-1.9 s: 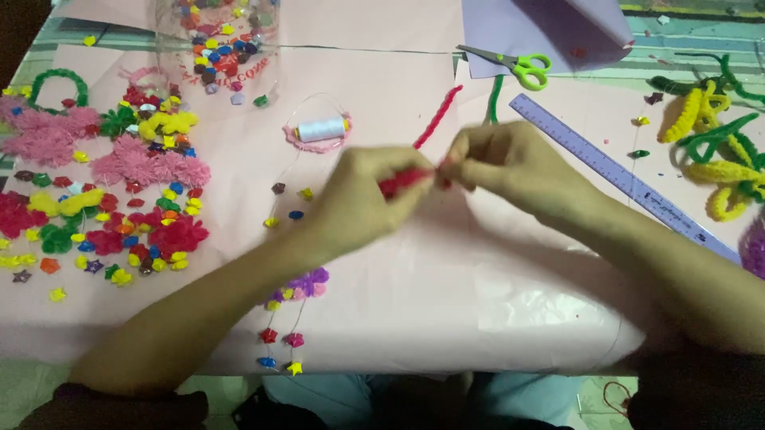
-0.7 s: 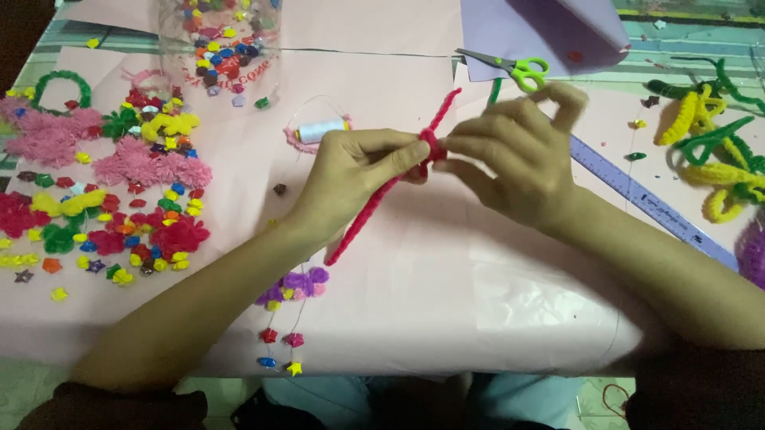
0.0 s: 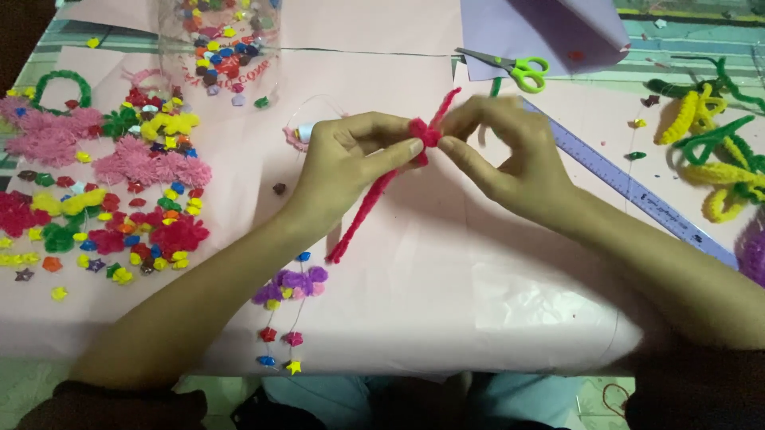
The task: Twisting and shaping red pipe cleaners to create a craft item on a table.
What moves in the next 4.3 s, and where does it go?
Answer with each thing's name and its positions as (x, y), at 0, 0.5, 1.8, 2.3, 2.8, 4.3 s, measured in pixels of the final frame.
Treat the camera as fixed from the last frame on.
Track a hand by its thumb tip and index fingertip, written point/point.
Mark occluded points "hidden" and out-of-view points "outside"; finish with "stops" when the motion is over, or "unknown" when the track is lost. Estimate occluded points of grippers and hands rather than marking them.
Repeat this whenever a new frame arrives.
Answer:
red pipe cleaner with looped petals: (423, 140) (419, 150) (425, 139) (422, 146) (432, 154) (421, 203)
left hand: (423, 144)/(427, 128) (423, 153)/(422, 141) (422, 149)/(425, 140) (421, 153)/(421, 146) (430, 162)/(436, 163) (436, 209)/(439, 205)
right hand: (440, 140)/(438, 132) (427, 148)/(438, 167) (427, 152)/(422, 148) (429, 146)/(430, 138) (442, 143)/(439, 150) (454, 195)/(453, 221)

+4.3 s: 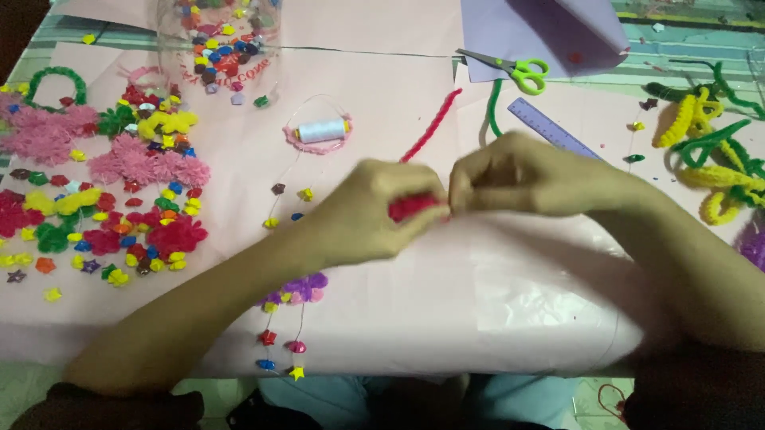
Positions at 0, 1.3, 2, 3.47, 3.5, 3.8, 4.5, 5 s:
red pipe cleaner with looped petals: (424, 205) (436, 154) (419, 178) (431, 136) (432, 136) (434, 144) (426, 150) (422, 155)
left hand: (440, 211)/(443, 207) (440, 166)/(424, 176) (426, 172)/(418, 187) (427, 144)/(429, 143) (428, 145)/(428, 141) (435, 155)/(433, 150) (425, 141)/(426, 141) (419, 148)/(421, 151)
right hand: (458, 197)/(457, 223) (446, 166)/(464, 181) (443, 169)/(447, 190) (471, 120)/(451, 127) (468, 123)/(455, 132) (446, 141)/(446, 147) (429, 165)/(423, 172) (439, 169)/(438, 172)

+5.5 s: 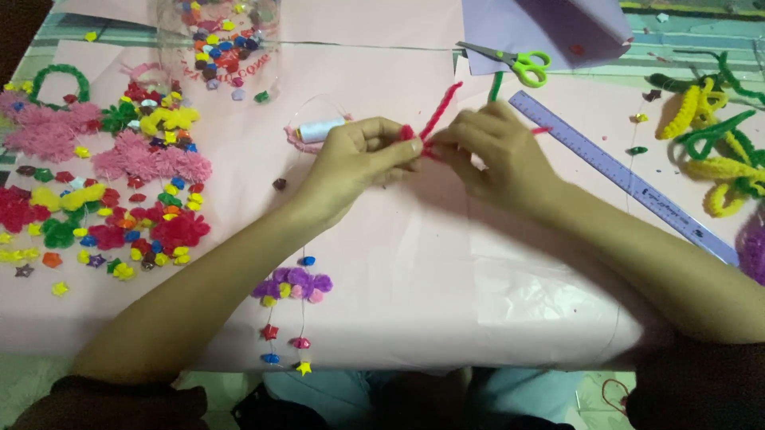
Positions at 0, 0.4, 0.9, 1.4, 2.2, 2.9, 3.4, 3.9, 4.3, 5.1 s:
red pipe cleaner with looped petals: (415, 142) (413, 153) (417, 157) (413, 132) (416, 138) (427, 146) (421, 135) (421, 130) (411, 118) (429, 147)
left hand: (416, 143)/(415, 139) (420, 161)/(422, 153) (423, 166)/(431, 166) (413, 130)/(425, 120) (419, 143)/(417, 125) (425, 150)/(427, 149) (419, 134)/(420, 134) (415, 126)/(417, 124) (415, 124)/(413, 107) (426, 153)/(429, 150)
right hand: (433, 149)/(433, 148) (429, 142)/(435, 142) (437, 146)/(446, 132) (432, 142)/(428, 120) (434, 139)/(425, 131) (434, 138)/(432, 133) (437, 136)/(420, 139) (428, 150)/(421, 155) (419, 174)/(402, 159) (439, 152)/(435, 135)

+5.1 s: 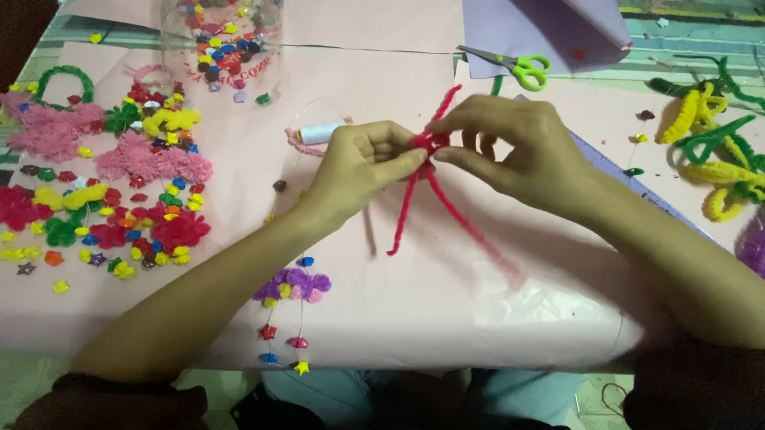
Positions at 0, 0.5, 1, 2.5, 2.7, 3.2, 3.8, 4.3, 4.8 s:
red pipe cleaner with looped petals: (428, 149) (423, 169) (420, 138) (429, 156) (437, 162) (437, 167) (424, 140) (413, 132) (416, 160)
left hand: (425, 155)/(428, 152) (425, 169)/(426, 177) (415, 143)/(415, 139) (425, 166)/(436, 155) (432, 175)/(434, 167) (432, 180)/(438, 166) (422, 141)/(420, 130) (413, 135)/(411, 119) (423, 161)/(417, 132)
right hand: (438, 154)/(434, 138) (436, 153)/(440, 168) (450, 116)/(448, 120) (440, 140)/(424, 137) (449, 126)/(434, 142) (436, 138)/(431, 111) (424, 147)/(415, 146) (438, 139)/(425, 133) (427, 151)/(428, 160)

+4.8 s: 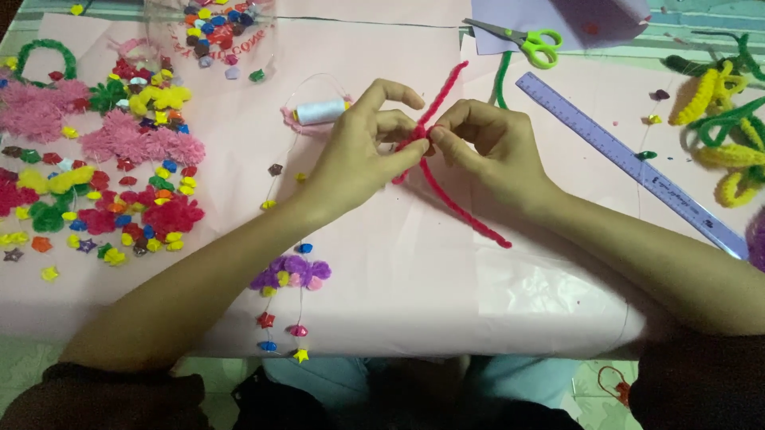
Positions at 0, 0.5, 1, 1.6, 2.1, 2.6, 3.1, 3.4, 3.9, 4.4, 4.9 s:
red pipe cleaner with looped petals: (421, 141) (419, 133) (426, 145) (426, 126) (427, 141) (425, 128) (427, 119) (426, 123) (428, 118) (429, 119) (431, 126)
left hand: (429, 142)/(422, 111) (424, 134)/(423, 157) (435, 152)/(440, 159) (426, 130)/(433, 142) (436, 143)/(441, 155) (422, 134)/(431, 128) (423, 117)/(427, 116) (421, 118)/(431, 117) (421, 113)/(427, 110) (430, 124)/(430, 116) (431, 139)/(432, 122)
right hand: (433, 132)/(434, 142) (436, 140)/(428, 117) (441, 151)/(441, 158) (457, 129)/(445, 113) (439, 139)/(443, 135) (452, 112)/(441, 128) (439, 134)/(435, 127) (444, 135)/(441, 128) (429, 136)/(435, 130) (433, 131)/(432, 132) (434, 135)/(434, 145)

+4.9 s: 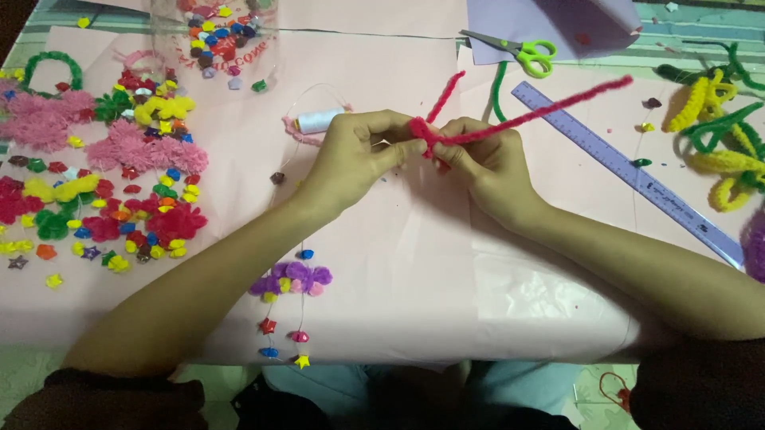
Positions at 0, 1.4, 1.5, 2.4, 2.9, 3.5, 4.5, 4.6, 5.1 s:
left hand: (427, 148)/(428, 132) (413, 109)/(427, 125) (423, 130)/(423, 131) (417, 132)/(414, 147) (423, 140)/(424, 132) (428, 148)/(436, 150) (427, 146)/(433, 140) (436, 154)/(440, 142) (425, 147)/(425, 140)
right hand: (429, 143)/(430, 153) (432, 134)/(432, 140) (433, 136)/(431, 140) (436, 151)/(431, 164) (421, 151)/(421, 161) (473, 98)/(449, 106) (464, 127)/(458, 128) (451, 131)/(448, 124) (449, 121)/(439, 111)

